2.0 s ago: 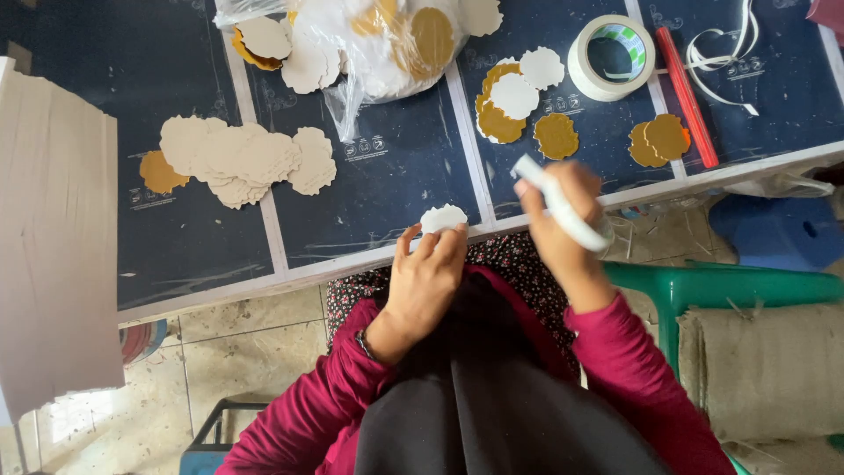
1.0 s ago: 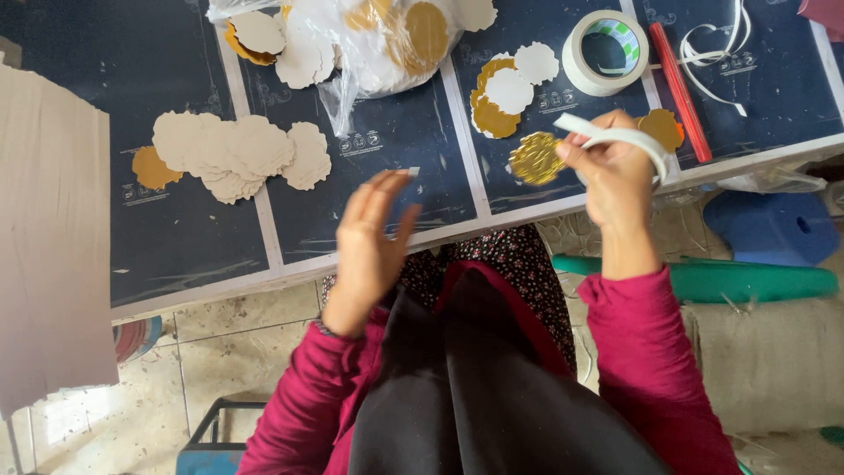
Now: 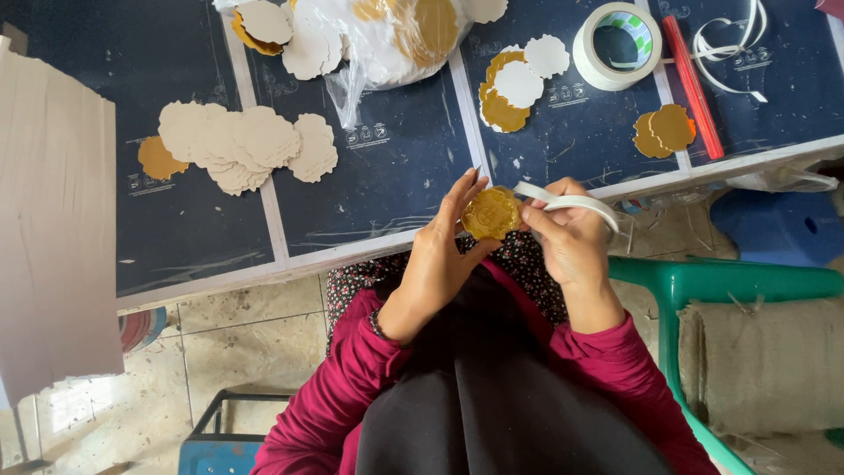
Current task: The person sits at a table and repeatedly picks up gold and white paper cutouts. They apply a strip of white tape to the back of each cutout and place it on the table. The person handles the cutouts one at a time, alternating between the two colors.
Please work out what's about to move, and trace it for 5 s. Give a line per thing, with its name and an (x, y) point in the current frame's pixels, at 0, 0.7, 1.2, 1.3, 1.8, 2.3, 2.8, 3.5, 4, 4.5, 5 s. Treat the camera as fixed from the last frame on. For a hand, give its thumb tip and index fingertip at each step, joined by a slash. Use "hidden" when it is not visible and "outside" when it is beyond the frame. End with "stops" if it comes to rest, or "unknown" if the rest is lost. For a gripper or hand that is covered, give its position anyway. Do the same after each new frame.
thin white tape roll: (578, 211) (585, 222) (613, 222) (643, 223) (711, 249) (550, 231) (514, 218) (533, 201) (532, 218) (530, 253) (594, 191)
gold and white scalloped cutout: (491, 215) (498, 216) (493, 213) (492, 213) (455, 192) (445, 207) (442, 207) (447, 206) (443, 204) (444, 202) (451, 198)
left hand: (502, 243)/(471, 167) (514, 246)/(476, 169) (475, 227)/(439, 178) (474, 226)/(438, 178) (430, 204)/(413, 167) (430, 218)/(432, 176) (433, 220)/(424, 168) (431, 225)/(424, 165) (447, 234)/(456, 200) (454, 239)/(465, 209) (455, 222)/(472, 205)
right hand: (522, 209)/(541, 205) (525, 210)/(548, 207) (588, 191)/(586, 201) (626, 189)/(627, 190) (693, 191)/(686, 193) (488, 216)/(489, 234) (453, 207)/(465, 224) (467, 202)/(485, 210) (464, 211)/(482, 212) (486, 204)/(499, 219) (539, 178)/(562, 168)

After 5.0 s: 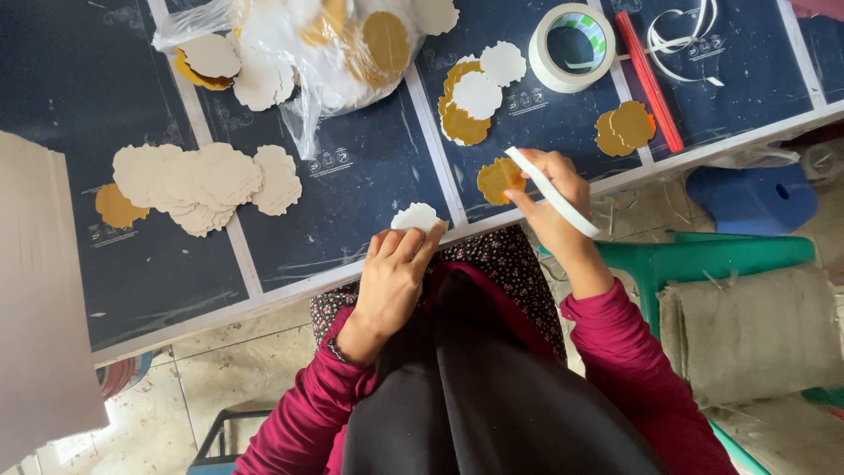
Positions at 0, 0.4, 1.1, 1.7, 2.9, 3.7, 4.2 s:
thin white tape roll: (559, 201) (576, 185) (522, 234) (508, 242) (513, 238) (536, 262) (542, 134)
gold and white scalloped cutout: (501, 181) (501, 190) (441, 234) (429, 233) (428, 233) (425, 229) (311, 181)
left hand: (425, 244)/(440, 226) (410, 245)/(426, 225) (410, 219)/(413, 206) (416, 245)/(413, 207) (417, 256)/(422, 224) (428, 259)/(441, 239) (287, 195)/(290, 170)
right hand: (505, 190)/(525, 180) (513, 175)/(527, 170) (459, 225)/(484, 226) (438, 233)/(449, 254) (439, 237)/(470, 240) (481, 221)/(491, 238) (504, 110)/(496, 93)

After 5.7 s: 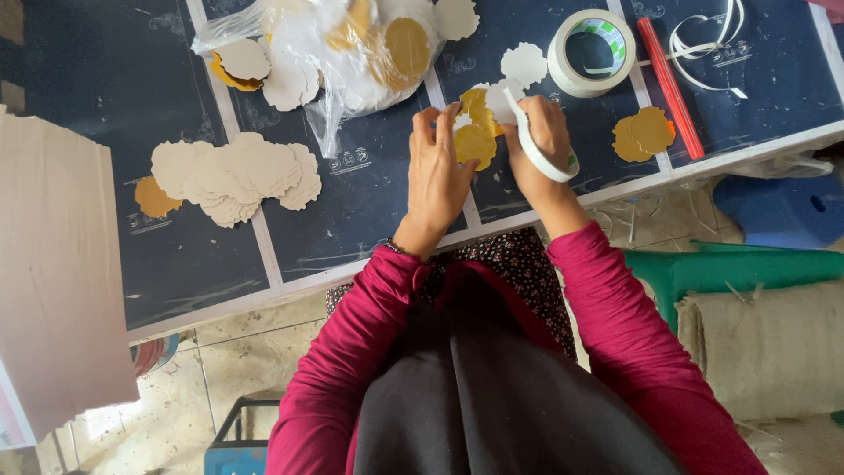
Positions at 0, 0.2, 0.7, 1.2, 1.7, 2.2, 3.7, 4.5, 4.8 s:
thin white tape roll: (545, 148) (562, 147) (557, 173) (562, 188) (548, 217) (560, 229) (511, 226) (512, 249) (524, 255)
gold and white scalloped cutout: (473, 146) (472, 145) (471, 152) (459, 185) (458, 210) (428, 233) (425, 232) stops
left hand: (472, 162)/(453, 100) (472, 163)/(453, 105) (455, 161)/(430, 115) (444, 200)/(417, 166) (403, 199)/(436, 202) (417, 232)/(401, 193) (416, 250)/(406, 194) (431, 266)/(439, 236) (429, 262)/(441, 234)
right hand: (505, 126)/(517, 115) (528, 128)/(538, 117) (506, 157)/(519, 145) (508, 180)/(523, 171) (478, 207)/(500, 194) (505, 210)/(507, 226) (447, 230)/(466, 238) (450, 225)/(472, 234) (461, 225)/(479, 237)

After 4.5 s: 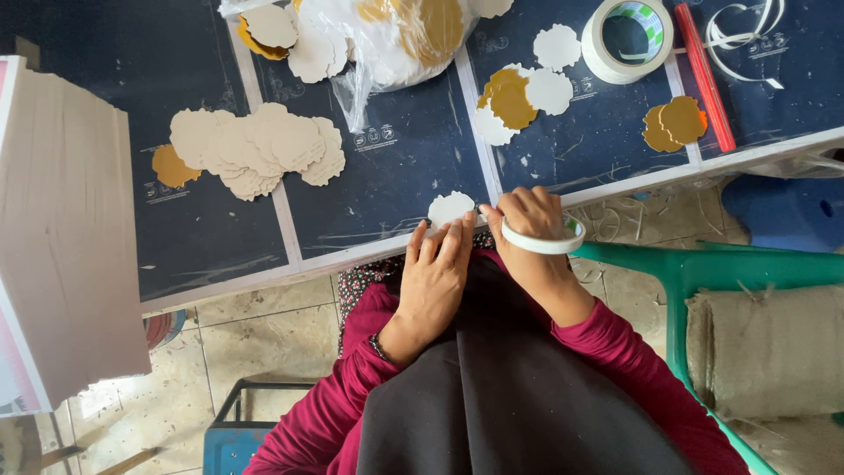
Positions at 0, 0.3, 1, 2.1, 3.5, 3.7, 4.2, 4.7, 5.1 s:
thin white tape roll: (543, 235) (561, 240) (594, 121) (592, 166) (600, 182) (644, 192) (538, 214) (526, 216) (552, 195)
gold and white scalloped cutout: (451, 212) (452, 212) (279, 148) hidden hidden hidden hidden hidden hidden
gold and white scalloped cutout: hidden hidden (516, 101) (527, 144) (486, 177) (463, 211) stops
white scalloped cutout: (549, 91) (549, 91) (570, 82) (577, 87) stops
left hand: (458, 250)/(470, 219) (459, 245)/(473, 217) (281, 164)/(282, 146) (516, 180)/(488, 129) (467, 196)/(433, 140) (448, 214)/(464, 184) (441, 222)/(444, 186) (458, 231)/(451, 173) (455, 233)/(452, 177)
right hand: (481, 208)/(502, 219) (497, 207)/(513, 221) (546, 104)/(563, 77) (551, 138)/(577, 140) (549, 154)/(559, 158) (592, 156)/(597, 164) (474, 215)/(477, 230) (468, 218)/(485, 223) (483, 206)/(507, 211)

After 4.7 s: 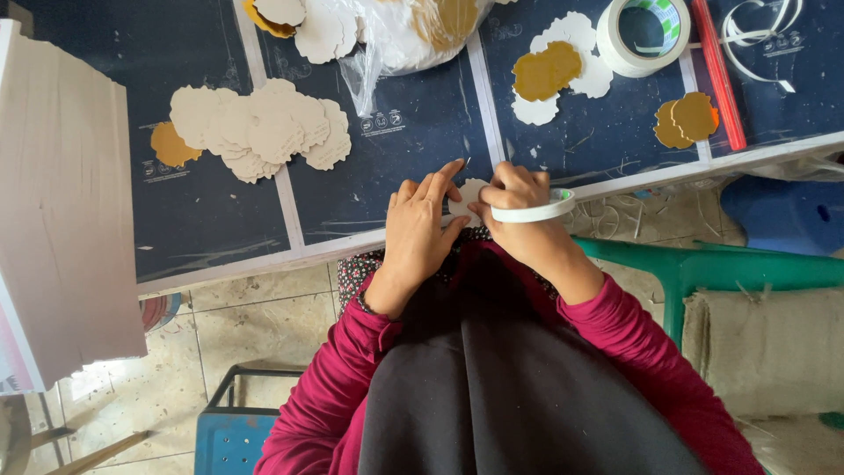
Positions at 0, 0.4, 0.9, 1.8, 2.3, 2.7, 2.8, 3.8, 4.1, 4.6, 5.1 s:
thin white tape roll: (533, 207) (561, 187) (556, 207) (622, 127) (588, 74) (603, 100) (593, 114) (572, 208) (600, 194) (539, 213) (528, 205)
gold and white scalloped cutout: (470, 202) (474, 202) (470, 199) (471, 197) (278, 114) hidden hidden hidden hidden hidden hidden
gold and white scalloped cutout: (535, 77) (535, 77) (535, 77) (535, 77) (533, 80) (505, 140) (497, 155) (473, 197) (466, 216) (457, 208) (453, 206)
left hand: (464, 221)/(459, 161) (461, 223)/(460, 165) (479, 228)/(485, 198) (481, 218)/(490, 204) (274, 159)/(277, 118) (442, 157)/(411, 96) (473, 165)/(440, 96) (449, 179)/(451, 165) (454, 215)/(456, 177) (447, 207)/(453, 167) (448, 223)/(445, 174)
right hand: (473, 208)/(491, 213) (491, 196)/(514, 202) (494, 196)/(508, 203) (565, 109)/(588, 100) (535, 75)/(554, 58) (524, 115)/(546, 100) (511, 132)/(532, 116) (498, 206)/(523, 205) (549, 172)/(537, 190) (470, 203)/(477, 224) (462, 204)/(477, 222)

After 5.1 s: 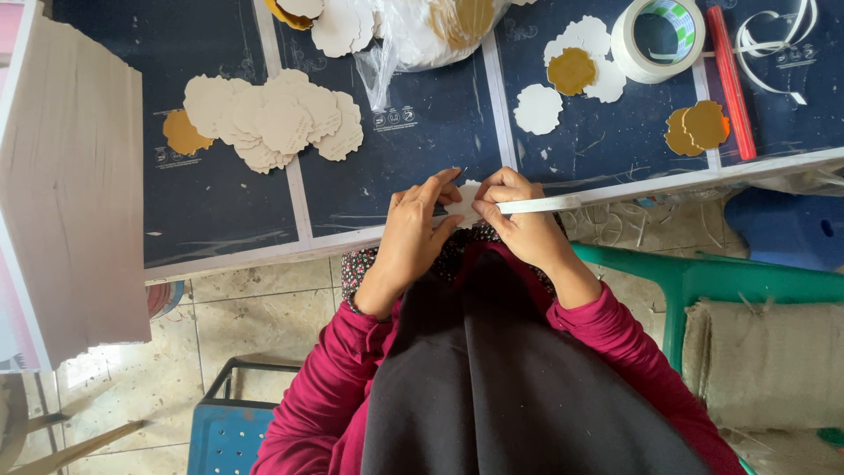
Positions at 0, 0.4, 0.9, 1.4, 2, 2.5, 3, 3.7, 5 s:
thin white tape roll: (539, 205) (547, 201) (558, 195) (567, 209) (618, 187) (620, 74) (622, 60) (612, 201) (552, 257)
gold and white scalloped cutout: (464, 203) (469, 204) (472, 203) (467, 200) (467, 199) (362, 134) (300, 114) hidden hidden
gold and white scalloped cutout: (571, 71) (571, 71) (571, 71) (571, 71) (571, 71) (569, 74) (573, 76) (539, 172) (526, 227)
left hand: (458, 220)/(458, 171) (458, 225)/(454, 166) (461, 226)/(471, 198) (476, 236)/(488, 206) (478, 228)/(493, 207) (345, 147)/(345, 126) (302, 151)/(302, 128) (495, 213)/(472, 164) (513, 241)/(497, 190)
right hand: (473, 202)/(487, 220) (486, 199)/(501, 210) (482, 202)/(514, 205) (504, 187)/(523, 201) (563, 149)/(573, 167) (566, 82)/(598, 54) (575, 74)/(591, 53) (572, 171)/(599, 171) (542, 234)/(539, 218)

